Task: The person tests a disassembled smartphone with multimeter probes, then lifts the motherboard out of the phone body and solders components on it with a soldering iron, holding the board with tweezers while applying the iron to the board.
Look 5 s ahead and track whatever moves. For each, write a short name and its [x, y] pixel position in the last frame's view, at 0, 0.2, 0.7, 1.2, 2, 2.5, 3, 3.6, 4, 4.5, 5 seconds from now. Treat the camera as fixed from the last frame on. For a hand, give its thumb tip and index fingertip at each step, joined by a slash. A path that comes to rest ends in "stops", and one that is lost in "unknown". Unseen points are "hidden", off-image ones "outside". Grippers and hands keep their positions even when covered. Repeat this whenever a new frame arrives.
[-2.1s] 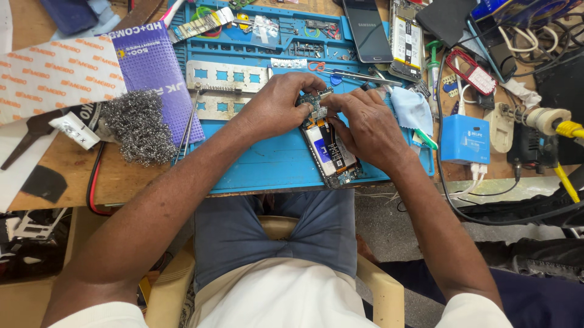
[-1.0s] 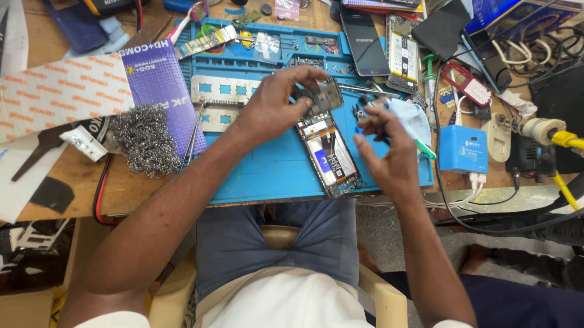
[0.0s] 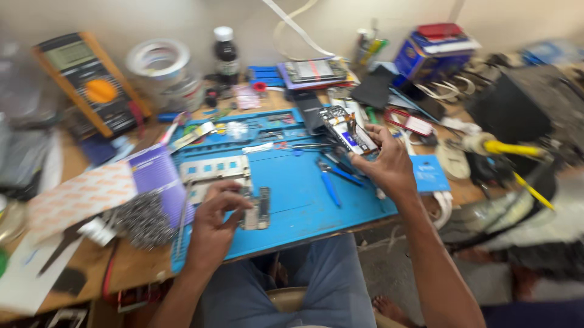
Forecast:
opened smartphone body: [349, 130] [287, 128] [248, 111] [254, 120] stops
phone motherboard: [256, 209] [262, 208] [258, 200] [284, 211] [282, 216] stops
metal tweezers: [183, 216] [183, 216] [183, 216] [183, 216] [183, 216] [183, 216] [183, 216] [183, 216] [185, 209] [180, 222] [170, 186]
left hand: [249, 210]/[252, 202] [251, 211]/[264, 197] [253, 206]/[256, 177] [273, 205]/[289, 193] [241, 266]/[243, 243] [186, 269]/[185, 254] [202, 212]/[194, 198] [180, 237]/[171, 227] [189, 247]/[182, 238] [180, 244]/[176, 232] [174, 197]/[166, 204]
right hand: [348, 155]/[365, 124] [289, 153]/[301, 116] [234, 131]/[253, 89] [354, 199]/[357, 178] [380, 237]/[380, 228] [406, 264]/[394, 254] [377, 235]/[377, 224] [374, 174]/[373, 161] [333, 150]/[327, 142] [357, 163]/[352, 156] [352, 196]/[352, 184]

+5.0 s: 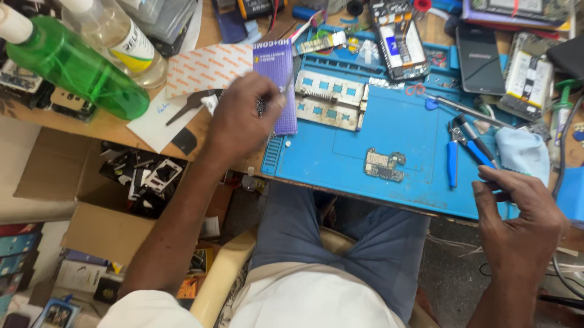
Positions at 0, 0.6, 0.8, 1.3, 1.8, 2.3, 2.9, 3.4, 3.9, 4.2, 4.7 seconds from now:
metal tweezers: [286, 87] [259, 125] [260, 121] [265, 122] [265, 121] [343, 127] [353, 131] [366, 140] [365, 148] [374, 154] [371, 152]
tiny white component: [288, 143] [288, 143] [288, 143] [287, 145] [289, 143] [382, 153] [389, 151] [394, 160] [391, 170] [394, 176] [392, 176]
yellow soldering iron: outside outside outside outside outside outside outside outside [574, 241] [513, 245] [486, 239]
left hand: [282, 101]/[273, 105] [267, 131]/[267, 121] [268, 129]/[270, 120] [270, 130]/[273, 120] [272, 130]/[273, 121] [338, 133]/[330, 123] [349, 133]/[343, 126] [364, 144]/[364, 135] [367, 157]/[368, 148] [371, 164]/[374, 156] [370, 163]/[373, 154]
right hand: [475, 182]/[485, 169] [417, 193]/[422, 183] [419, 196]/[425, 186] [419, 198]/[426, 187] [423, 202]/[430, 191] outside outside outside outside [542, 272]/[537, 259] [504, 259]/[503, 247]

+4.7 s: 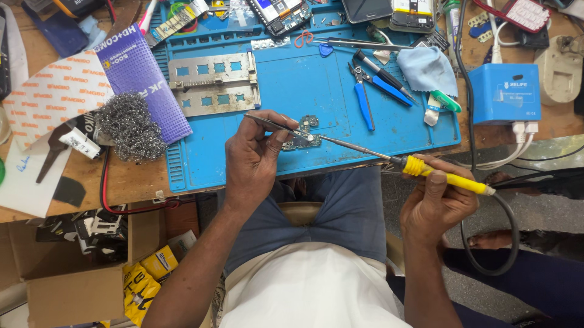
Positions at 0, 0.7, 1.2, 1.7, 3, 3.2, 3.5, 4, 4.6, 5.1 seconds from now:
yellow soldering iron: [413, 166] [405, 165] [409, 164] [419, 164] [402, 164] [400, 165] [400, 168] [399, 172] [399, 176] [399, 177]
right hand: [437, 176]/[436, 164] [428, 172]/[424, 163] [436, 168]/[427, 166] [451, 169]/[438, 165] [418, 164]/[417, 166] [416, 162]/[415, 165] [416, 167]/[415, 169] [410, 173]/[414, 171] [405, 179]/[416, 178] [405, 179]/[416, 179]

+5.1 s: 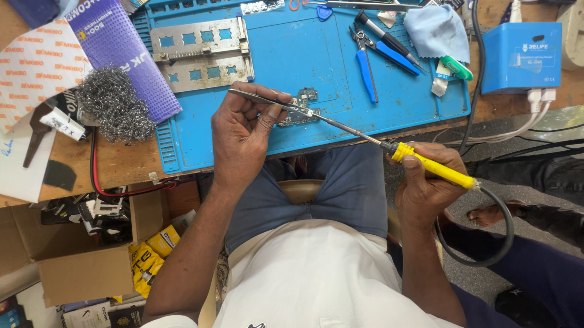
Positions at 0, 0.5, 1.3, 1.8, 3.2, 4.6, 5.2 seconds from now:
yellow soldering iron: [402, 152] [404, 154] [406, 154] [416, 141] [410, 125] stops
right hand: [409, 154]/[420, 154] [409, 156]/[421, 154] [412, 156]/[425, 156] [437, 136]/[433, 145] [428, 116]/[428, 123] stops

